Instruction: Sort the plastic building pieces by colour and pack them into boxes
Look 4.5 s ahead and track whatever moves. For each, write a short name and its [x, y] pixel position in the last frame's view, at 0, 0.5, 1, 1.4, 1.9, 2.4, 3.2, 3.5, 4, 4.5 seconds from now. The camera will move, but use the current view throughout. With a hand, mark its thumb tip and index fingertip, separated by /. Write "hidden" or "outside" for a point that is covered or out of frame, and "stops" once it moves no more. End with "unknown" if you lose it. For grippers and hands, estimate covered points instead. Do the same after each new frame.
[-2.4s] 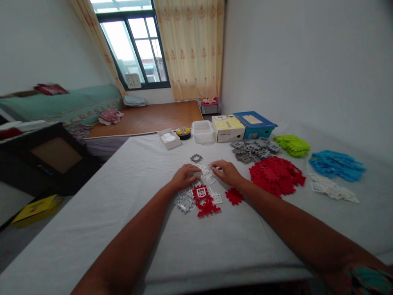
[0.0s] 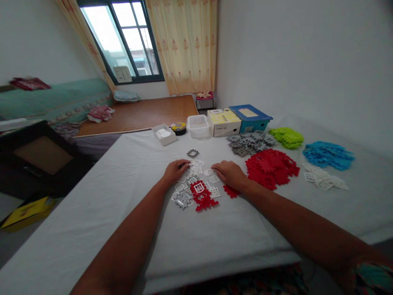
white window piece: [209, 172] [283, 161] [310, 166] hidden hidden hidden hidden hidden hidden hidden
white window piece: hidden hidden hidden hidden [207, 178] [267, 160] hidden hidden hidden hidden
white window piece: [214, 179] [214, 179] [214, 179] [214, 179] [214, 179] [214, 179] [214, 179] [215, 179] [218, 180] [221, 172]
right hand: [215, 171]/[212, 170] [288, 159]/[284, 156] [299, 162]/[294, 159] [214, 178]/[208, 173] [209, 181]/[208, 181] [267, 160]/[261, 156] [225, 180]/[218, 174] [211, 186]/[207, 183] [219, 184]/[218, 185] [224, 179]/[218, 176]

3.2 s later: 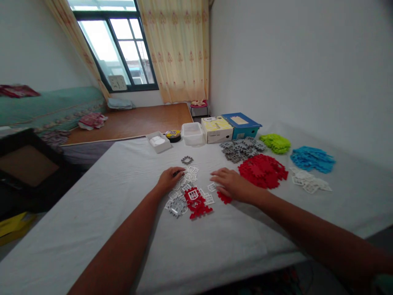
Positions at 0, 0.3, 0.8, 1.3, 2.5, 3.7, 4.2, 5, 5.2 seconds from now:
white window piece: [212, 188] [212, 187] [211, 186] [214, 179] [289, 169] hidden hidden hidden hidden
white window piece: [217, 179] [217, 179] [217, 179] [217, 179] [217, 179] [214, 181] [230, 164] hidden hidden
right hand: [219, 186]/[212, 181] [206, 193]/[201, 190] [214, 191]/[213, 191] [218, 185]/[212, 183] [291, 171]/[286, 169] [215, 187]/[214, 187] [235, 171]/[230, 166] [261, 178]/[257, 175] [210, 215]/[200, 202]

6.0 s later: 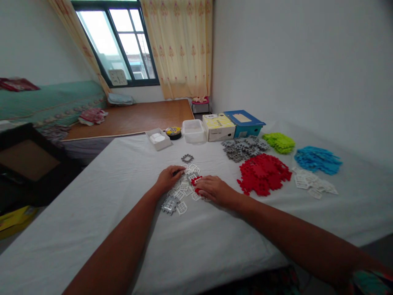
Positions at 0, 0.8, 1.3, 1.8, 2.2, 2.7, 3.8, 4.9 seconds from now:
red notched piece: [200, 190] [235, 163] [256, 159] hidden hidden hidden hidden hidden
red square frame piece: [195, 203] [195, 203] [195, 203] [203, 186] [217, 178] [252, 161] hidden hidden
red square piece: [196, 181] [196, 181] [196, 181] [196, 181] [196, 181] [196, 181] [213, 184] hidden
white window piece: [198, 179] [198, 179] [198, 179] [198, 179] [198, 179] [198, 179] [216, 186] [214, 186]
right hand: [199, 193]/[194, 191] [234, 161]/[232, 160] [249, 160]/[247, 159] [204, 195]/[199, 186] [220, 174]/[217, 172] [248, 158]/[246, 157] [214, 180]/[211, 179] [231, 209]/[221, 196]

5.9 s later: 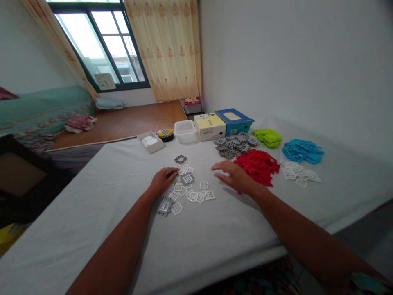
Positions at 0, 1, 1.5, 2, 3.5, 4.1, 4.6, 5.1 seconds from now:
grey square piece: [187, 179] [187, 179] [187, 179] [187, 179] [197, 179] [199, 179] [222, 149] hidden
white window piece: hidden [208, 187] [214, 180] [296, 160] hidden hidden hidden hidden
right hand: [219, 174]/[214, 169] [207, 189]/[203, 188] [211, 180]/[208, 180] [299, 160]/[299, 159] [198, 180]/[196, 171] [201, 185]/[197, 178] [217, 155]/[216, 147] [208, 187]/[204, 181]

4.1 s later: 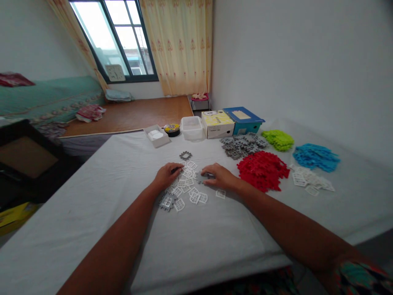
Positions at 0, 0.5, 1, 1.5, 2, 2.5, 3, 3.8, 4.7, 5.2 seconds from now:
grey square frame piece: [185, 155] [185, 155] [185, 155] [185, 155] [185, 155] [185, 155] [185, 155] [199, 165] stops
grey square piece: [203, 177] [230, 148] hidden hidden hidden hidden hidden hidden hidden hidden
grey toothed piece: [168, 202] [168, 202] [168, 202] [168, 202] [168, 202] [168, 202] [166, 203] [196, 200] stops
white window piece: [210, 181] [210, 181] [211, 182] [267, 169] hidden hidden hidden hidden hidden hidden
white window piece: [220, 193] [220, 193] [220, 193] [220, 193] [220, 193] [210, 188] [212, 189] [211, 191] [211, 183] [212, 179]
bunch of white window pieces: [187, 185] [187, 185] [187, 185] [187, 185] [187, 185] [187, 185] [192, 187] [203, 187] [198, 186] [198, 186]
left hand: [181, 170]/[184, 168] [181, 170]/[184, 168] [181, 170]/[184, 167] [181, 170]/[183, 167] [181, 170]/[183, 167] [180, 168]/[183, 165] [188, 175]/[191, 169] [195, 169]/[196, 167] [193, 169]/[196, 168] [195, 172]/[199, 172]
right hand: [205, 184]/[201, 176] [223, 155]/[222, 146] [212, 186]/[208, 179] [269, 168]/[267, 166] [266, 179]/[260, 174] [213, 188]/[207, 185] [216, 189]/[209, 187] [215, 194]/[209, 186] [214, 190]/[207, 187] [217, 183]/[210, 180]

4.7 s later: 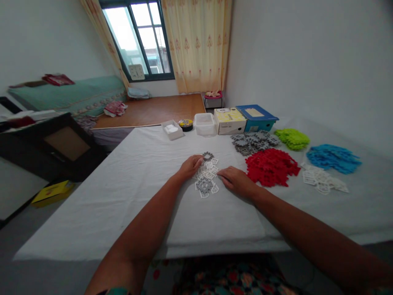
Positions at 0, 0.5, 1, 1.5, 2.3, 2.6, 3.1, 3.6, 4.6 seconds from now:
grey square frame piece: [208, 156] [208, 156] [208, 156] [208, 156] [231, 141] hidden hidden hidden hidden
grey toothed piece: [205, 185] [205, 185] [205, 185] [205, 185] [205, 185] [205, 185] [205, 185] [208, 183] [242, 146]
white window piece: [219, 173] [219, 169] [315, 163] hidden hidden hidden hidden hidden hidden
right hand: [221, 179]/[215, 176] [224, 173]/[219, 170] [317, 162]/[317, 158] [255, 162]/[250, 158] [231, 147]/[229, 140] [219, 160]/[216, 156] [208, 180]/[205, 174] [209, 180]/[205, 178] [249, 144]/[243, 146]

